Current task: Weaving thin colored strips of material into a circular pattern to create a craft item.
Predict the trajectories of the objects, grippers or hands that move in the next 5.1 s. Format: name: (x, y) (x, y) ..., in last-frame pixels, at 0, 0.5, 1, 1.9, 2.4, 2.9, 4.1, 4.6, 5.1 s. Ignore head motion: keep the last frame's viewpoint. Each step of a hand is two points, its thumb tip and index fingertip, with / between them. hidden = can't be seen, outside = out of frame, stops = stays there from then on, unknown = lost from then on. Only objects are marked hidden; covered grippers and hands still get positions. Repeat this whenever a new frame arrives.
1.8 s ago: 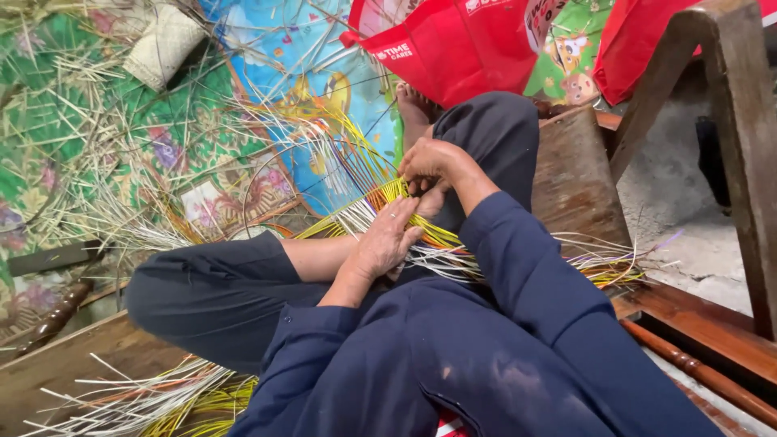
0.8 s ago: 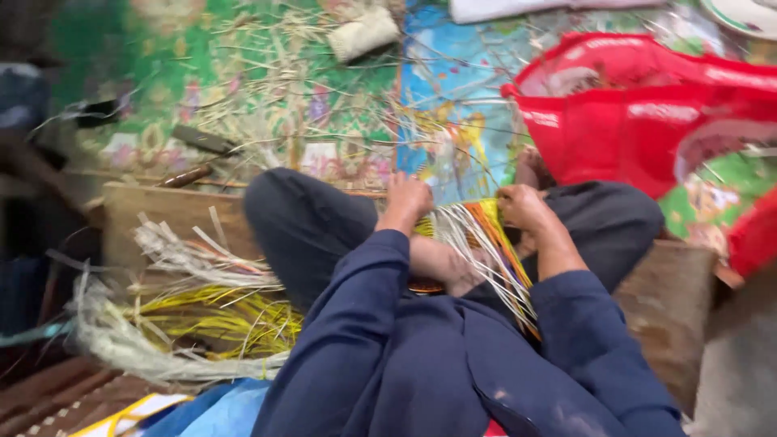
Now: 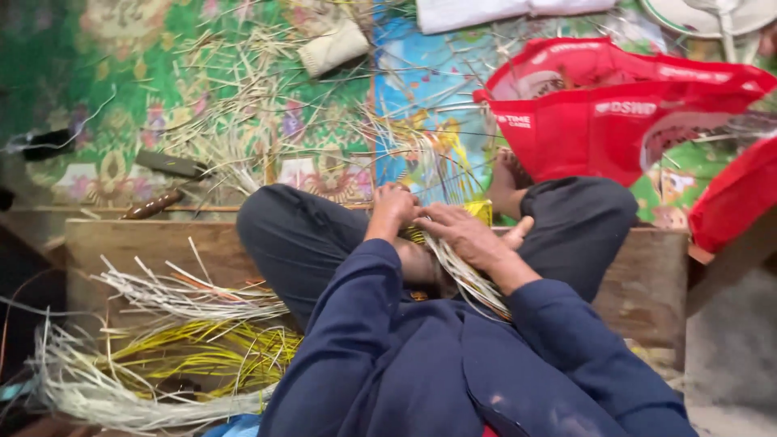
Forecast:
yellow and white woven piece with loose strips: (444, 223) (449, 221) (456, 225) (467, 218) (455, 219) (440, 219) (434, 217) (432, 217) (436, 222)
left hand: (421, 213)/(419, 208) (427, 211)/(420, 209) (424, 214)/(419, 208) (439, 214)/(426, 210) (430, 209)/(423, 202) (427, 208)/(424, 203) (413, 203)/(411, 200) stops
right hand: (447, 232)/(415, 219) (431, 238)/(418, 231) (498, 243)/(433, 218) (466, 238)/(458, 245) (498, 227)/(469, 232) (531, 216)/(460, 212) (427, 215)/(427, 219) (424, 212)/(423, 214) (422, 218)/(419, 215)

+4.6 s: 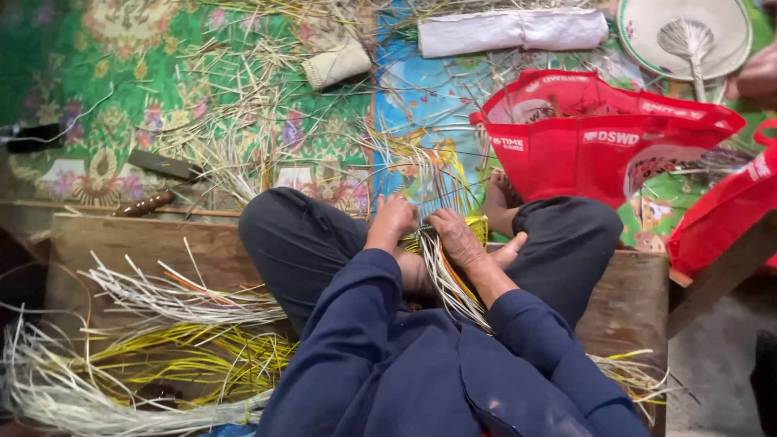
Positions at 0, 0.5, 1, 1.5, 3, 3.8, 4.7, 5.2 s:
right hand: (427, 228)/(426, 230) (424, 233)/(422, 230) (431, 225)/(428, 228) (432, 228)/(431, 234) (429, 224)/(430, 225) (431, 225)/(428, 228) (439, 207)/(427, 212) (443, 232)/(434, 223)

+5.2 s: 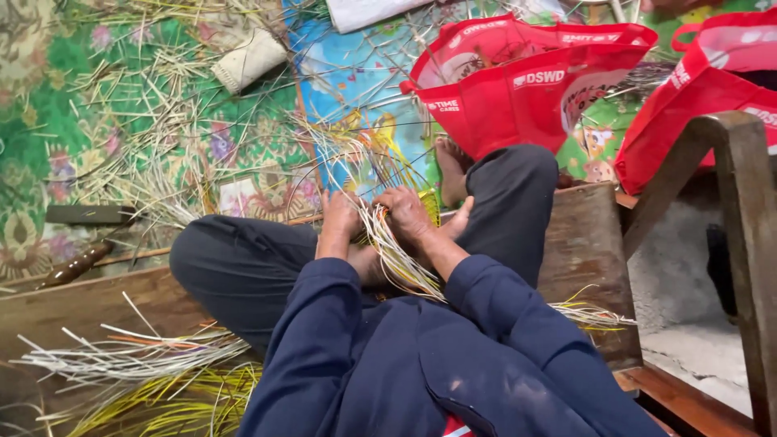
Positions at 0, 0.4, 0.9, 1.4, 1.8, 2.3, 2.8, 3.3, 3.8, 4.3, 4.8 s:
left hand: (361, 210)/(358, 210) (365, 211)/(360, 210) (364, 215)/(361, 210) (367, 217)/(365, 211) (365, 213)/(362, 214) (365, 213)/(360, 211) (365, 215)/(365, 215) (363, 216)/(362, 217) (366, 219)/(367, 219) (370, 215)/(366, 216) (375, 219)/(371, 217)
right hand: (384, 213)/(372, 208) (385, 222)/(382, 220) (385, 218)/(384, 213) (377, 210)/(380, 209) (384, 214)/(384, 215) (386, 223)/(386, 221) (385, 208)/(385, 213) stops

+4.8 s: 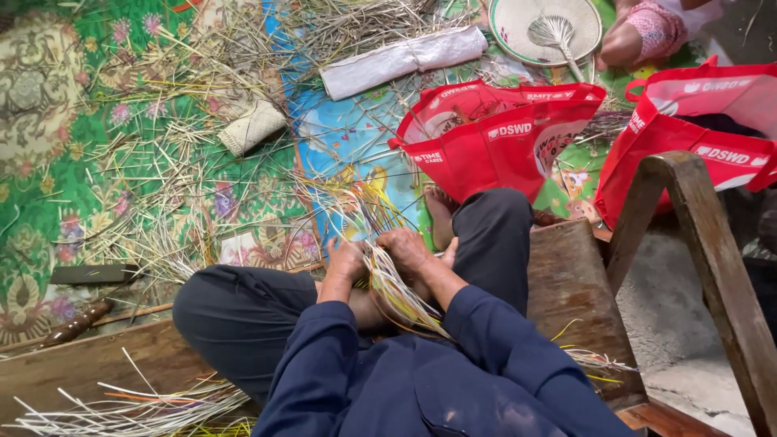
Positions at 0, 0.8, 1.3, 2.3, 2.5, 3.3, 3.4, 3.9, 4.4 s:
right hand: (379, 250)/(379, 252) (375, 244)/(371, 248) (381, 252)/(380, 252) (379, 242)/(380, 246) (380, 243)/(382, 248) (381, 245)/(383, 248) (381, 248)/(384, 251) (386, 258)/(393, 260) (384, 242)/(393, 248)

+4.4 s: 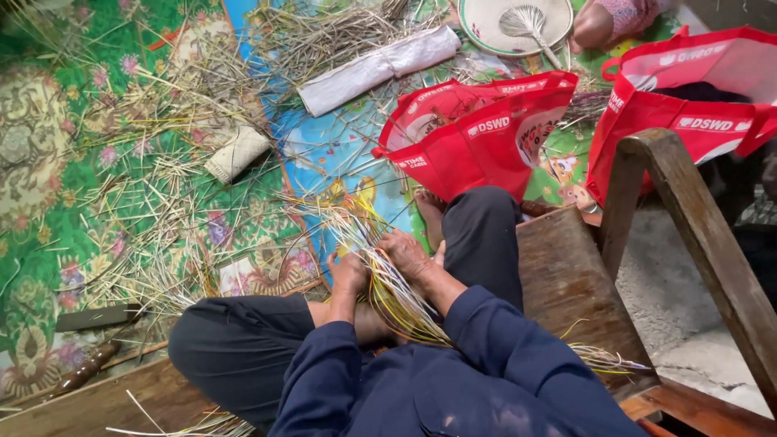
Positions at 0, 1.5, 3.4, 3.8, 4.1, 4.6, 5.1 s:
left hand: (371, 265)/(364, 266) (372, 265)/(358, 254) (369, 266)/(367, 264) (375, 264)/(373, 260) (378, 264)/(377, 259) (377, 265)/(369, 270) (336, 253)/(347, 262)
right hand: (374, 252)/(384, 257) (379, 256)/(388, 258) (382, 256)/(388, 257) (384, 248)/(392, 255) (382, 251)/(393, 255) (393, 244)/(395, 254) (391, 251)/(399, 256)

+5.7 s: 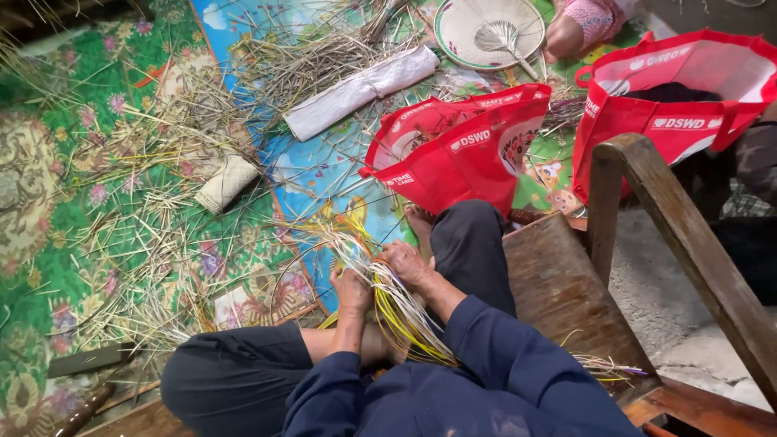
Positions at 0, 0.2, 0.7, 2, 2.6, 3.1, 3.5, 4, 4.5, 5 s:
yellow and white woven piece with loose strips: (378, 273) (377, 273) (381, 272) (387, 269) (386, 270) (387, 270) (390, 270) (389, 266) (389, 271) (396, 267)
left hand: (372, 278)/(368, 283) (363, 279)/(363, 283) (375, 279)/(368, 285) (350, 268)/(367, 280) (371, 278)/(371, 282) (374, 275)/(370, 285) (384, 274)/(374, 278) (378, 270)/(374, 282) (382, 277)/(376, 284) (388, 273)/(384, 277)

